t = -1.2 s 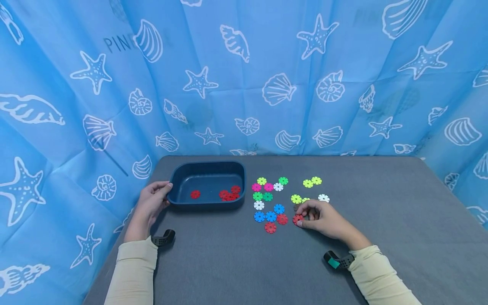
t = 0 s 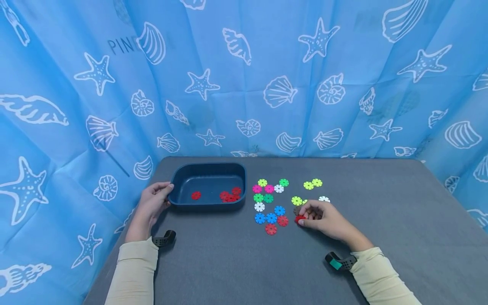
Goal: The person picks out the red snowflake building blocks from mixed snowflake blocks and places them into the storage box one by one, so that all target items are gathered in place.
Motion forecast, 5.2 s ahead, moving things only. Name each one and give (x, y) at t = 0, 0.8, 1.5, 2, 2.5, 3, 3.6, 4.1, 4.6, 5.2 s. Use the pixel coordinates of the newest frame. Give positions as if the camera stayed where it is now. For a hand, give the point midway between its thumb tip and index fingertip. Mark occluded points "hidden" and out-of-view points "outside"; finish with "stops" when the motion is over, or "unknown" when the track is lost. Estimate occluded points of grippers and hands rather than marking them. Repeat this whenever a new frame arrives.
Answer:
red snowflake block: (300, 219) (300, 216) (298, 210) (289, 200) (277, 195) (268, 191) (256, 188) (248, 186) (245, 183) (189, 185)
right hand: (304, 220) (305, 216) (303, 208) (293, 200) (281, 195) (272, 190) (260, 187) (251, 185) (247, 182) (244, 182)

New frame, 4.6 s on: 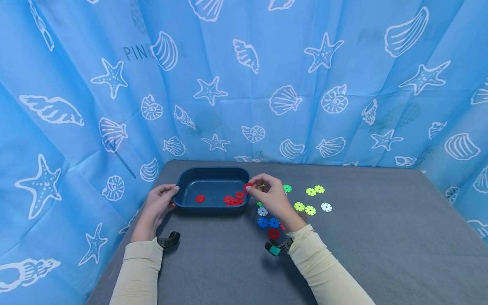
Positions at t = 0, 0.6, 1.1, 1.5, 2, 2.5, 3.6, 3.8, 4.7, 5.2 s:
red snowflake block: (249, 187) (194, 187) stops
right hand: (252, 186) (249, 185) (252, 185) (260, 186) (266, 189) (277, 197) (294, 215) (294, 216) (293, 222) (291, 225)

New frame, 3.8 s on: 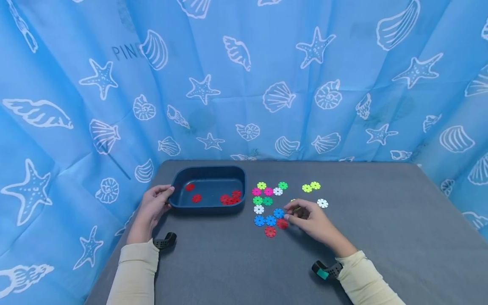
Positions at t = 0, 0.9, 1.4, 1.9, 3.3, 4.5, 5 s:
right hand: (290, 214) (289, 220) stops

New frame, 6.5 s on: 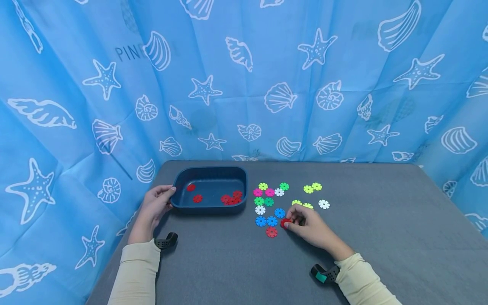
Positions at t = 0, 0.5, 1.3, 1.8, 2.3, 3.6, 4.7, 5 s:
red snowflake block: (285, 223) (285, 222) (285, 223) (285, 219) (281, 216) (255, 210) (234, 198) (232, 193)
right hand: (291, 223) (291, 223) (290, 222) (290, 219) (286, 216) (258, 210) (237, 197) (235, 192)

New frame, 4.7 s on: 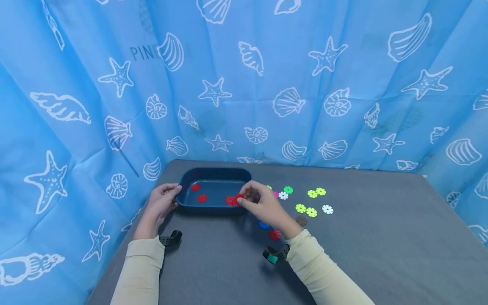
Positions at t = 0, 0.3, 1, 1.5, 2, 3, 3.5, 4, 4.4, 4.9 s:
red snowflake block: (239, 199) (237, 194) (225, 195) stops
right hand: (244, 198) (241, 193) (244, 189) (254, 190) (264, 205) (281, 232) (281, 236) stops

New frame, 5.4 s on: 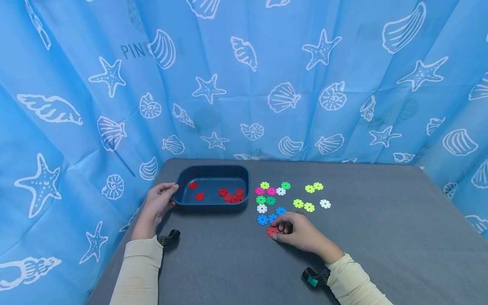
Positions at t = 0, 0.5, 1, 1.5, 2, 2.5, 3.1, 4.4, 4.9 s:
red snowflake block: (273, 231) (273, 232) (273, 232) (273, 232) (273, 231) (273, 227) (272, 218) (255, 202) (249, 198)
right hand: (278, 233) (279, 233) (279, 233) (278, 232) (278, 229) (279, 226) (276, 217) (260, 200) (253, 196)

